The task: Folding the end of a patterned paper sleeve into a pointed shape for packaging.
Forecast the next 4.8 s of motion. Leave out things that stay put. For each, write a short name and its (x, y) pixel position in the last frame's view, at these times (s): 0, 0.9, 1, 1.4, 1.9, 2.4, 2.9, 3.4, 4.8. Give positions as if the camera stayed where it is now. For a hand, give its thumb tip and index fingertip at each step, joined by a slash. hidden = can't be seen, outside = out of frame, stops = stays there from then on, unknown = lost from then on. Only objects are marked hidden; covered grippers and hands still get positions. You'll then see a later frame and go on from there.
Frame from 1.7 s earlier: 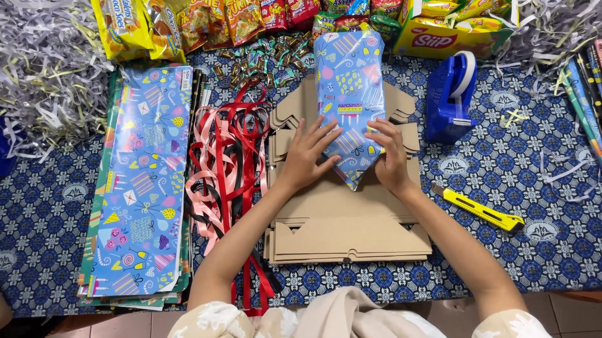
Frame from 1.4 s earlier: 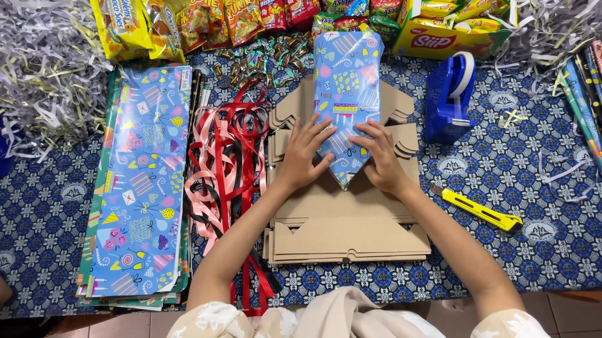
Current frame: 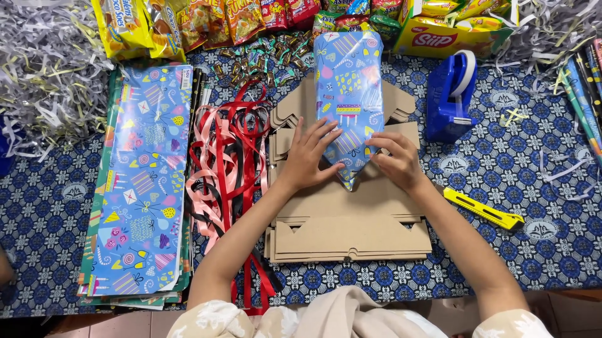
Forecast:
box wrapped in blue patterned paper: (349, 101) (347, 102) (346, 100) (349, 94) (350, 96) (346, 94) (353, 93) (353, 91) (348, 89)
left hand: (346, 165)/(343, 131) (347, 163)/(345, 132) (346, 174)/(354, 155) (348, 180)/(354, 173) (338, 188)/(346, 181) (337, 189)/(346, 182) (333, 152)/(323, 123) (333, 149)/(335, 120) (334, 145)/(338, 119)
right hand: (369, 148)/(372, 156) (351, 157)/(367, 113) (353, 155)/(365, 113) (351, 154)/(357, 128) (344, 159)/(354, 125) (349, 155)/(353, 114) (348, 154)/(354, 114) (347, 151)/(354, 115) (346, 159)/(353, 162)

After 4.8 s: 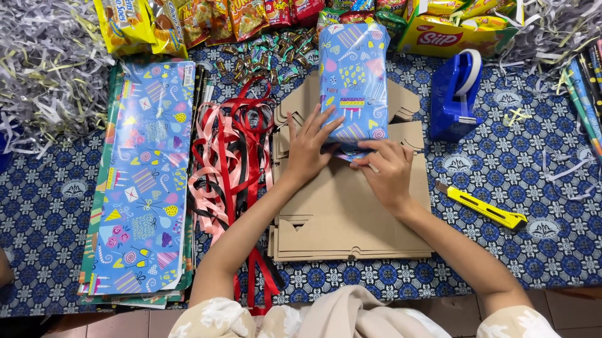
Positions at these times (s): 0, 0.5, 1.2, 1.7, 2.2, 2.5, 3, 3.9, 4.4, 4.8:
box wrapped in blue patterned paper: (354, 88) (353, 91) (350, 98) (349, 100) (347, 99) (348, 100) (349, 101) (350, 97) stops
left hand: (338, 144)/(343, 119) (339, 146)/(344, 123) (347, 158)/(350, 141) (347, 159)/(349, 145) (344, 155)/(346, 144) (345, 158)/(347, 146) (345, 160)/(348, 149) (344, 155)/(350, 146) (344, 157)/(359, 154) (343, 159)/(361, 154)
right hand: (351, 158)/(358, 161) (351, 148)/(363, 153) (357, 145)/(368, 152) (352, 152)/(361, 156) (352, 158)/(357, 140) (351, 164)/(357, 142) (350, 154)/(356, 148) (353, 148)/(361, 149) (357, 151)/(363, 145) (360, 140)/(368, 110)

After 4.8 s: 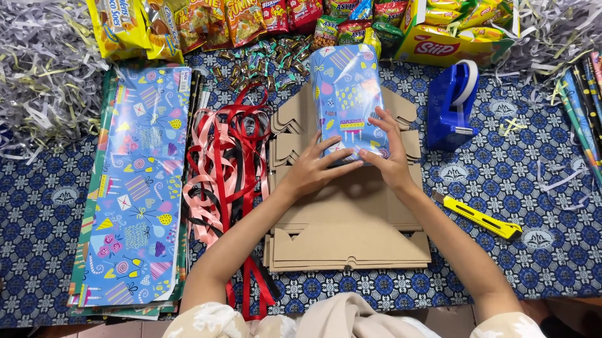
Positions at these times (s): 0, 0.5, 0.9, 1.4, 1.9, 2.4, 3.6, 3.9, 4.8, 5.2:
right hand: (360, 149)/(368, 119) (401, 128)/(382, 110) (483, 115)/(476, 116) (473, 122)/(474, 125) (477, 123)/(473, 128) (467, 141)/(463, 146) (387, 184)/(390, 149) (377, 180)/(381, 173) (373, 178)/(377, 170) (374, 167)/(374, 161)

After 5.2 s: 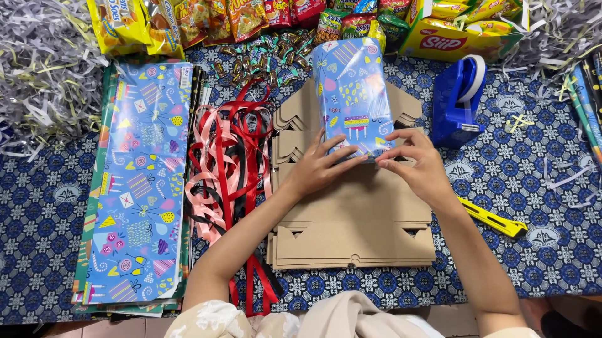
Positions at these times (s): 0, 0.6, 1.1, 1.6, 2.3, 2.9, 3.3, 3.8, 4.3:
left hand: (348, 164)/(365, 157) (350, 169)/(363, 158) (348, 165)/(364, 158) (348, 165)/(364, 158) (347, 165)/(364, 160) (347, 166)/(363, 159) (350, 165)/(359, 152) (352, 164)/(361, 152) (332, 146)/(322, 125)
right hand: (377, 164)/(378, 158) (367, 160)/(368, 147) (370, 159)/(372, 151) (367, 157)/(369, 149) (364, 154)/(367, 144) (367, 144)/(371, 118) (364, 155)/(371, 127) (360, 159)/(370, 125) (386, 138)/(396, 109)

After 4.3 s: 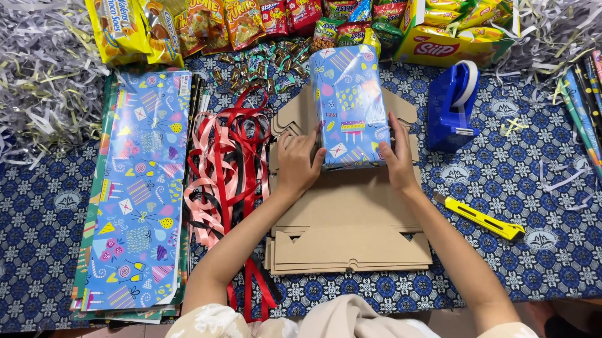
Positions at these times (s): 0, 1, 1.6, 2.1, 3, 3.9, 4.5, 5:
box wrapped in blue patterned paper: (350, 107) (362, 149) (351, 145) (346, 142) (350, 134) (352, 132) (347, 126) (351, 123)
left hand: (328, 150)/(318, 130) (332, 162)/(322, 131) (327, 147)/(320, 134) (328, 150)/(318, 127) (331, 154)/(324, 130) (331, 150)/(334, 130) (327, 151)/(306, 112) (316, 144)/(316, 114)
right hand: (381, 142)/(391, 113) (374, 150)/(387, 143) (434, 146)/(414, 145) (330, 222)/(345, 213) (345, 216)/(336, 210) (324, 180)/(331, 178) (394, 193)/(415, 180) (389, 159)/(388, 135)

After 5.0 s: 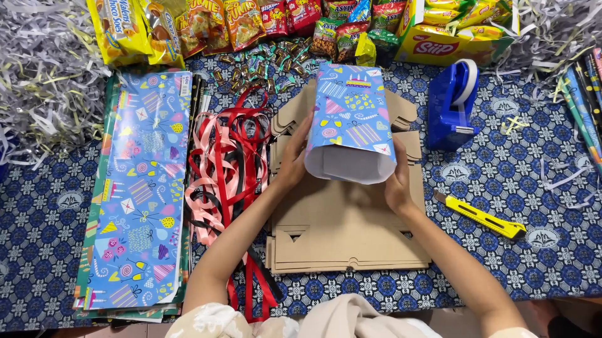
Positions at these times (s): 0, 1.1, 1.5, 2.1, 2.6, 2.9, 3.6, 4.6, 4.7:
left hand: (316, 143)/(316, 113) (323, 154)/(324, 121) (320, 156)/(324, 121) (318, 155)/(322, 121) (321, 159)/(323, 122) (326, 160)/(312, 116) (331, 164)/(318, 113) (335, 156)/(316, 114) (331, 153)/(315, 116)
right hand: (389, 158)/(387, 133) (393, 158)/(393, 125) (391, 153)/(388, 123) (389, 153)/(390, 123) (389, 159)/(391, 125) (391, 168)/(388, 126) (381, 171)/(386, 128) (374, 171)/(381, 129) (369, 172)/(379, 130)

